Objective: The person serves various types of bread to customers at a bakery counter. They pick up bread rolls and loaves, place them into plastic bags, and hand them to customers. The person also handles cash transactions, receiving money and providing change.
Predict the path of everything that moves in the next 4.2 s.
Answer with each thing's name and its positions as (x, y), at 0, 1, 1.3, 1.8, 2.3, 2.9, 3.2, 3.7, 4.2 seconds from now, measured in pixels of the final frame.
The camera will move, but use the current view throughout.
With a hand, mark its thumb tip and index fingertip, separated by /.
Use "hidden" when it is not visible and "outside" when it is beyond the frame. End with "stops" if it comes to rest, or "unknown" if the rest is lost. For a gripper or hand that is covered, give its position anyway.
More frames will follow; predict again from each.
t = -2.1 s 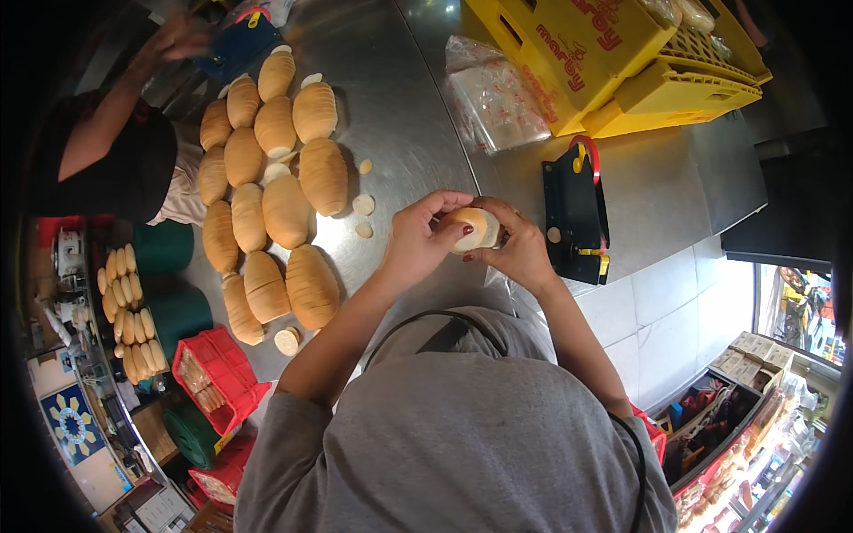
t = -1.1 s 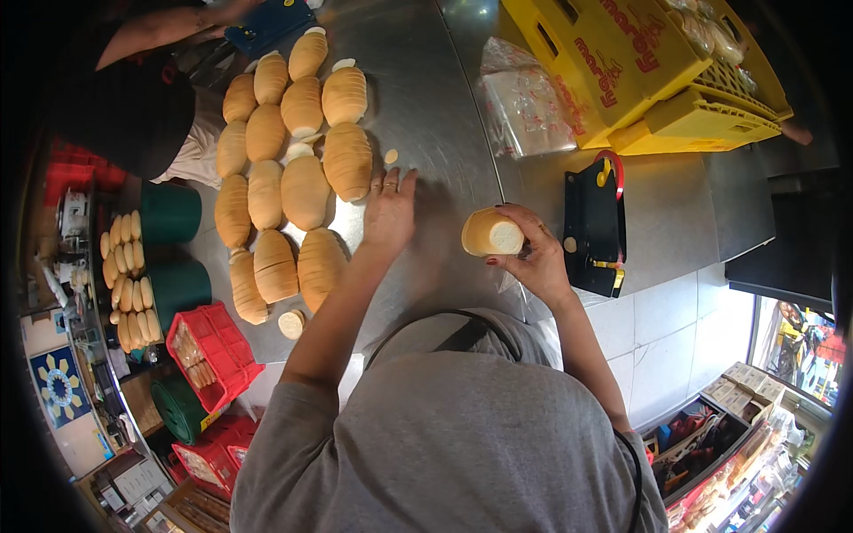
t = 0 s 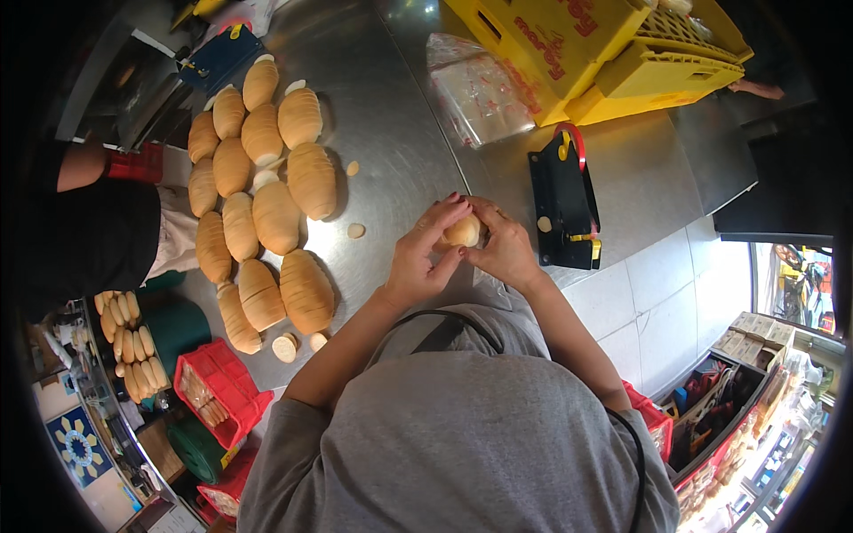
sliced oval bread loaf: (460, 232) (468, 226) (465, 219) (453, 224) (458, 228) (452, 224) (458, 229) (476, 246) (485, 234)
clear plastic bread bag: (490, 286) (499, 271) (431, 296) (462, 209) (470, 206) (427, 235) (435, 213) (482, 212) (500, 206)
left hand: (462, 246)/(466, 208) (462, 232)/(471, 219) (470, 236)/(466, 191) (454, 232)/(450, 193) (453, 245)/(444, 232) (384, 221)/(391, 209) (428, 226)/(428, 221) (436, 230)/(434, 231) (447, 217)/(455, 216)
right hand: (459, 250)/(463, 202) (495, 300)/(478, 294) (484, 246)/(479, 225) (464, 237)/(465, 218) (457, 236)/(460, 220) (469, 227)/(463, 219) (487, 227)/(485, 214) (515, 250)/(522, 238) (521, 238)/(530, 226)

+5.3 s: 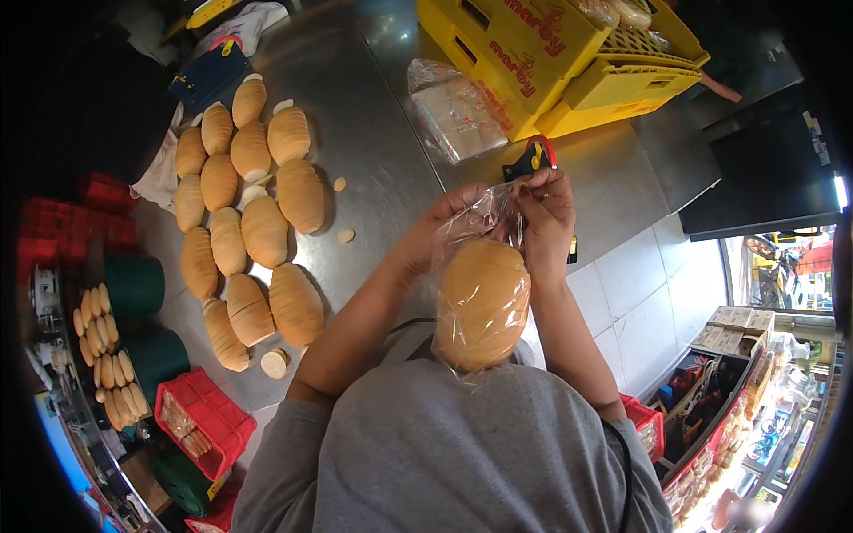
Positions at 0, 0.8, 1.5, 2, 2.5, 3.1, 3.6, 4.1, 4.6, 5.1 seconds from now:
sliced oval bread loaf: (482, 302) (452, 172) (440, 220) (431, 205) (432, 208) (435, 216) (443, 259) (446, 259) (462, 195) (445, 235)
clear plastic bread bag: (480, 282) (448, 168) (430, 193) (414, 200) (415, 204) (423, 185) (441, 234) (475, 234) (467, 193) (458, 224)
left hand: (486, 219)/(500, 196) (371, 195)/(379, 161) (396, 146)/(402, 145) (382, 190)/(383, 187) (378, 196)/(379, 194) (320, 135)/(313, 104) (448, 222)/(444, 187) (495, 197)/(497, 183) (520, 292)/(537, 272) (444, 255)/(450, 206)
right hand: (520, 190)/(533, 179) (510, 155)/(490, 141) (466, 189)/(450, 184) (473, 209)/(467, 202) (452, 257)/(461, 226) (464, 186)/(451, 177) (448, 217)/(439, 197) (435, 260)/(424, 201) (496, 157)/(471, 149) (474, 175)/(440, 170)

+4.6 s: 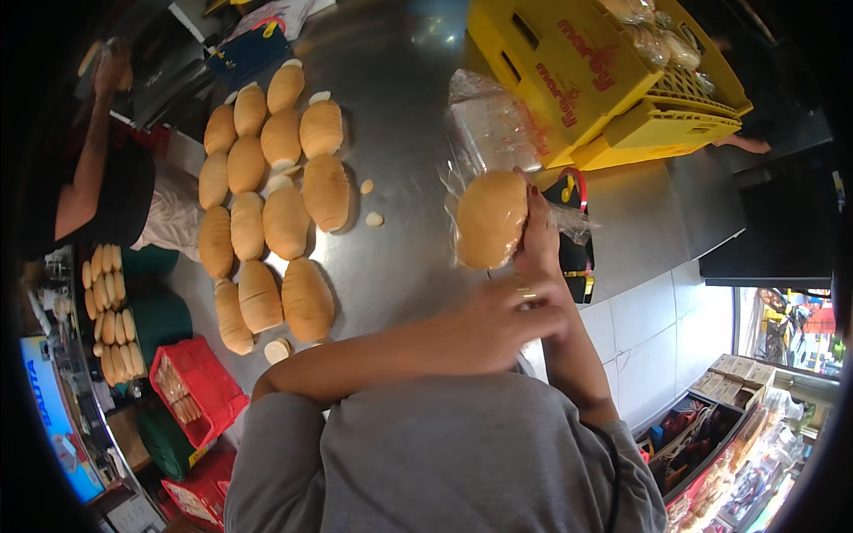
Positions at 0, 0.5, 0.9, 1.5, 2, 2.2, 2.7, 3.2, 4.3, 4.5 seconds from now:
sliced oval bread loaf: (490, 219) (466, 258) (462, 244) (531, 255) (512, 302) (511, 298) (587, 83) (656, 48) stops
clear plastic bread bag: (496, 217) (481, 249) (479, 238) (537, 255) (512, 302) (511, 298) (578, 79) (656, 48) stops
left hand: (532, 330)/(552, 314) (464, 279)/(478, 234) (458, 274)/(451, 207) (545, 274)/(541, 238) (545, 306)/(531, 266) (538, 299)/(537, 269) (568, 84)/(582, 57) (541, 90)/(553, 65) (471, 304)/(484, 295) (494, 346)/(500, 342)
right hand: (531, 188)/(507, 173) (506, 203)/(473, 190) (512, 213)/(478, 202) (582, 242)/(586, 244) (560, 268)/(558, 272) (575, 249)/(576, 247) (555, 254)/(566, 219) (547, 249)/(559, 212) (485, 438)/(489, 439) (504, 448)/(500, 447)

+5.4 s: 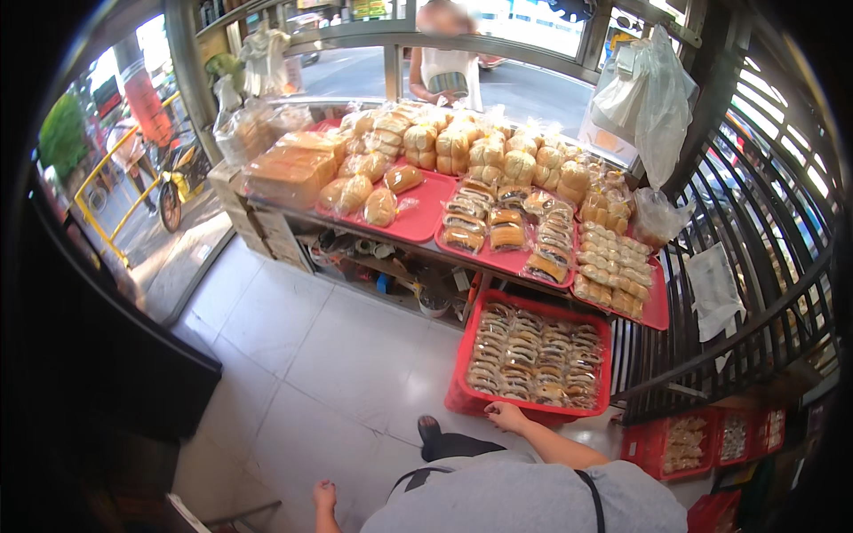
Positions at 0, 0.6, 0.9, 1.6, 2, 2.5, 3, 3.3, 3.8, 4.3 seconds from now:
left hand: (332, 486)/(328, 484) (309, 394)/(306, 394) (306, 327)/(305, 327) (322, 280)/(322, 283) (359, 207)/(363, 211) (375, 211)/(381, 212) (379, 210)/(386, 207) (331, 217)/(339, 215) (231, 244)/(235, 244) (198, 254)/(200, 256)
right hand: (485, 417)/(483, 413) (400, 263)/(402, 250) (409, 244)/(416, 231) (554, 120)/(556, 122) (644, 129)/(653, 136) (633, 121)/(638, 121) (570, 125)/(570, 125) (431, 95)/(430, 102) (258, 108)/(260, 110) (227, 112)/(228, 114)

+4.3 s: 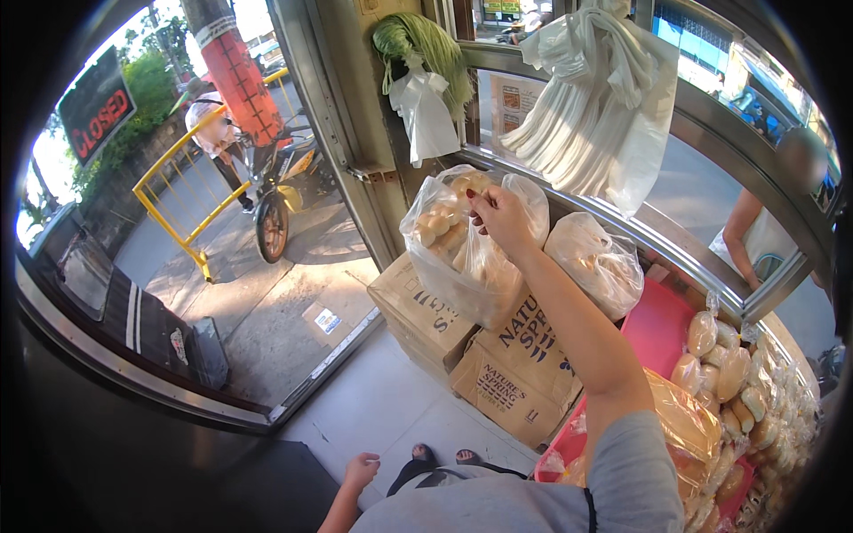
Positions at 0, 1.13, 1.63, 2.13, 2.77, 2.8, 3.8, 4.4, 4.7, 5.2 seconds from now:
white plastic carrier bag: (426, 117) (413, 97) (410, 109) (437, 147) outside outside hidden hidden hidden hidden
left hand: (379, 464)/(379, 457) (432, 134)/(429, 131) (421, 135)/(429, 135) (452, 188)/(447, 156) (631, 501)/(638, 494) (636, 520)/(642, 514) unknown
right hand: (472, 202)/(477, 208) (431, 132)/(437, 131) (433, 126)/(436, 133) (463, 195)/(469, 202) outside outside unknown

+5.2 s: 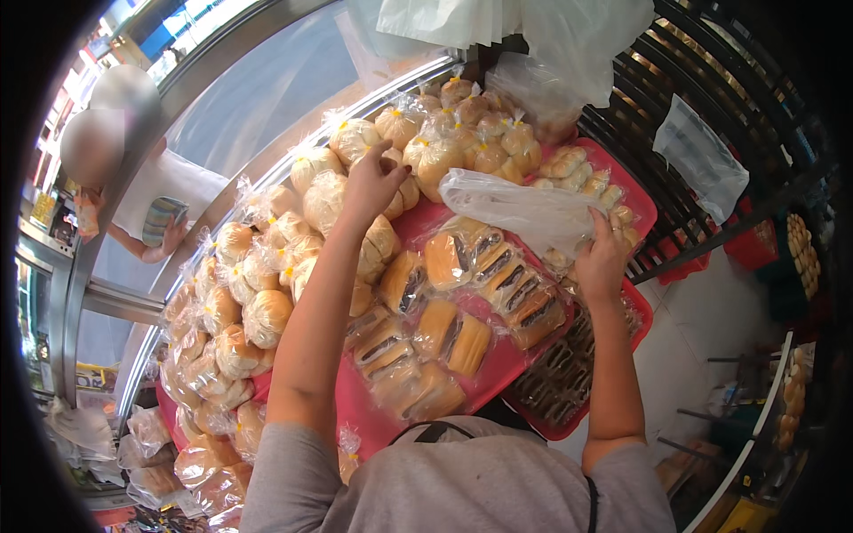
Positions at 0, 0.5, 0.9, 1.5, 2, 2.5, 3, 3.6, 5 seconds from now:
white plastic carrier bag: (520, 209) (549, 186) (472, 218) (165, 433) (104, 368) (83, 271) (79, 243) (58, 150) hidden
wrapped pack of pull-apart buns: (435, 163) (427, 176) (488, 307) (203, 395) (117, 384) (84, 293) (98, 238) hidden hidden
red banknote: (88, 217) (88, 217) (88, 217) (88, 217) (88, 217) (133, 287) (134, 206) (194, 331) (743, 409)
left hand: (408, 175)/(393, 149) (390, 175)/(392, 169) (411, 349)/(420, 297) (185, 359)/(172, 360) (35, 284)/(35, 283) unknown
right hand: (589, 238)/(596, 212) (592, 207)/(599, 186) (572, 264)/(517, 149) (178, 136)/(151, 149) (110, 262)/(98, 227) (138, 249)/(129, 290) (100, 207)/(110, 203) (226, 367)/(220, 356) (738, 420)/(741, 406)

